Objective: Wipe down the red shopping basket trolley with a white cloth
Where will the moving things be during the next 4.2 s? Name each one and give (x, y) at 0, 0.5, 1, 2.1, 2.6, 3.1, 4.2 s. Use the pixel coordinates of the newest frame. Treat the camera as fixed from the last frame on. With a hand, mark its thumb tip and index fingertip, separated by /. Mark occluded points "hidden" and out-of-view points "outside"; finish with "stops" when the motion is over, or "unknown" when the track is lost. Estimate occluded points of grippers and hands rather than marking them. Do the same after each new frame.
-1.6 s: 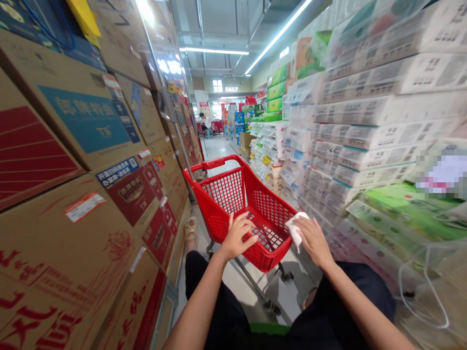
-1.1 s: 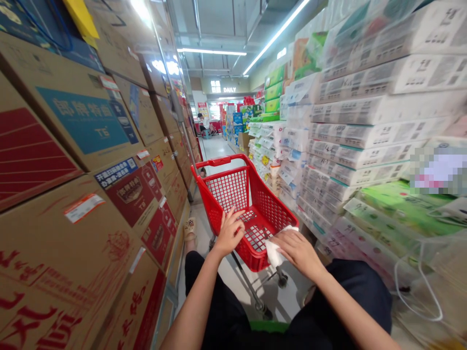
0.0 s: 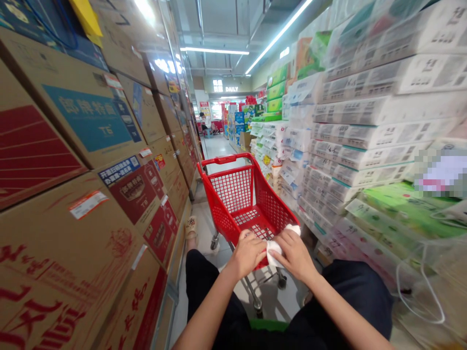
white cloth: (279, 246) (289, 234) (277, 242) (271, 245) (272, 230) (273, 222) (268, 240)
left hand: (269, 252)/(265, 254) (260, 252)/(254, 255) (266, 241)/(267, 235) (258, 240)/(261, 246) (255, 239)/(259, 240) (253, 238)/(256, 241) (253, 240)/(255, 244)
right hand: (274, 250)/(275, 244) (288, 240)/(281, 234) (281, 249)/(268, 238) (272, 253)/(263, 241) (271, 236)/(265, 229) (274, 221)/(266, 218) (269, 246)/(263, 237)

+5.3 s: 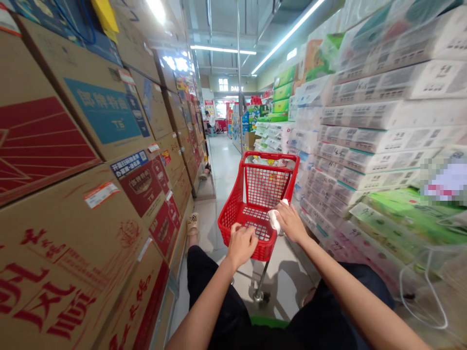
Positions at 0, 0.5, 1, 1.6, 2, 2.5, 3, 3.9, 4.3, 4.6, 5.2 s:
red shopping basket trolley: (257, 206) (262, 201) (272, 203) (283, 204) (288, 203) (287, 203) (285, 204) stops
white cloth: (276, 217) (259, 220) (281, 211) (310, 204) (279, 219) (314, 202) (302, 204) (295, 211) (306, 208) (276, 218) (285, 219)
left hand: (252, 234)/(254, 238) (259, 232)/(250, 227) (259, 230)/(251, 228) (263, 228)/(254, 226) (264, 228)/(254, 226) (263, 227)/(255, 225) (262, 228)/(253, 225) (262, 228)/(254, 226) (261, 229)/(253, 227) (261, 228)/(254, 226) (271, 230)/(268, 225)
right hand: (277, 214)/(271, 210) (260, 220)/(256, 214) (277, 210)/(276, 211) (306, 207)/(303, 197) (273, 223)/(272, 214) (305, 209)/(304, 200) (297, 216)/(290, 204) (288, 222)/(283, 210) (294, 222)/(294, 206) (271, 232)/(265, 218) (272, 228)/(272, 218)

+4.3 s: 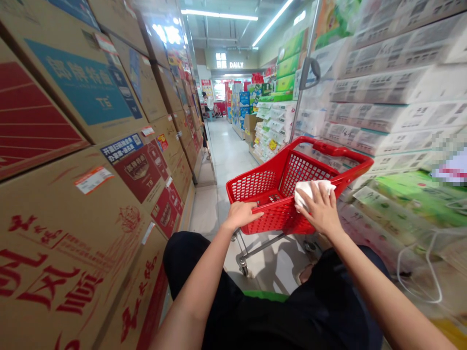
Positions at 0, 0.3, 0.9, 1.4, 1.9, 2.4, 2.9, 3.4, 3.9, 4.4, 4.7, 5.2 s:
red shopping basket trolley: (287, 189) (287, 188) (285, 189) (284, 189) (282, 189) (280, 190) (279, 190) (277, 190) (275, 191) (271, 191) (267, 192) (266, 193)
white cloth: (309, 193) (278, 203) (287, 204) (302, 194) (310, 191) (322, 186) (328, 183) (315, 188) (283, 199) (292, 195) (307, 186) (288, 191)
left hand: (262, 214)/(254, 212) (262, 213)/(255, 211) (273, 215)/(269, 210) (266, 214)/(272, 200) (269, 214)/(271, 201) (265, 217)/(266, 203) (265, 217)/(265, 205) (263, 217)/(263, 206) (262, 213)/(260, 206) (257, 212)/(254, 206) (255, 212)/(250, 207) (252, 209)/(247, 206)
right hand: (297, 207)/(297, 191) (273, 217)/(267, 203) (274, 213)/(274, 203) (291, 208)/(290, 194) (306, 203)/(297, 190) (320, 201)/(311, 185) (325, 197)/(316, 181) (315, 200)/(303, 186) (291, 210)/(277, 197) (301, 207)/(286, 194) (312, 199)/(298, 184) (295, 198)/(281, 189)

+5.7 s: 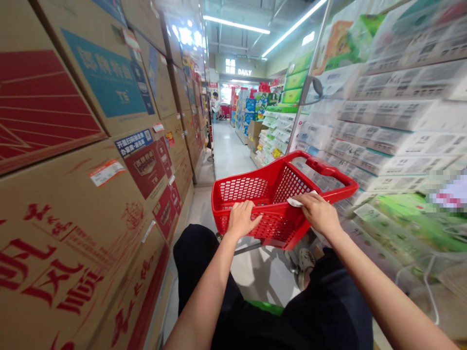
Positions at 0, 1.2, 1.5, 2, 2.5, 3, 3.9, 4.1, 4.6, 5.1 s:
white cloth: (300, 199) (283, 207) (290, 208) (275, 208) (285, 205) (313, 196) (288, 204) (293, 202) (296, 204) (299, 206)
left hand: (261, 216)/(254, 211) (261, 218)/(257, 214) (260, 219)/(256, 215) (259, 219)/(258, 213) (258, 220)/(256, 214) (253, 218)/(252, 212) (266, 218)/(264, 206) (277, 220)/(276, 201) (277, 227)/(278, 207) (279, 231)/(281, 209)
right hand: (303, 205)/(293, 199) (286, 217)/(275, 204) (297, 218)/(284, 204) (279, 220)/(266, 205) (291, 217)/(277, 203) (312, 206)/(303, 193) (288, 216)/(279, 202) (295, 213)/(287, 200) (299, 216)/(288, 202) (292, 218)/(284, 205)

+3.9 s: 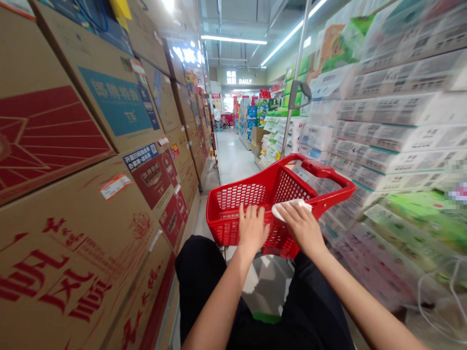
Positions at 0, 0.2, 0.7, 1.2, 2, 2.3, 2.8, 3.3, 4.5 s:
white cloth: (289, 208) (293, 206) (297, 208) (300, 210) (328, 201) (307, 209) (304, 212) (305, 212) (325, 203)
left hand: (268, 224)/(265, 212) (279, 225)/(277, 206) (279, 232)/(279, 211) (282, 237)/(282, 214) stops
right hand: (290, 221)/(279, 207) (297, 217)/(287, 204) (300, 220)/(289, 206) (294, 222)/(285, 209) (320, 214)/(310, 200) (308, 222)/(296, 208) (303, 226)/(291, 210) (302, 226)/(292, 209) (315, 216)/(307, 199)

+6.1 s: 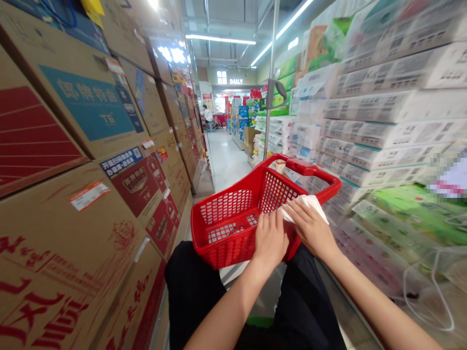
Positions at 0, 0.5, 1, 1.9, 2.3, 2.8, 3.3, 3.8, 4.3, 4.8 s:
white cloth: (305, 207) (335, 183) (333, 182) (306, 203) (283, 213) (266, 222) (295, 209) (289, 208) (267, 220) (275, 218)
left hand: (284, 233)/(281, 211) (299, 221)/(305, 199) (300, 222)/(304, 199) (269, 231)/(270, 217) (243, 234)/(239, 227) (238, 236)/(233, 233) (240, 237)/(234, 232) (252, 240)/(250, 218) stops
right hand: (299, 223)/(286, 206) (335, 195)/(325, 179) (336, 193)/(330, 176) (293, 216)/(284, 202) (281, 226)/(270, 209) (258, 235)/(249, 224) (287, 226)/(280, 209) (283, 225)/(275, 208) (267, 236)/(255, 221) (274, 233)/(264, 218)

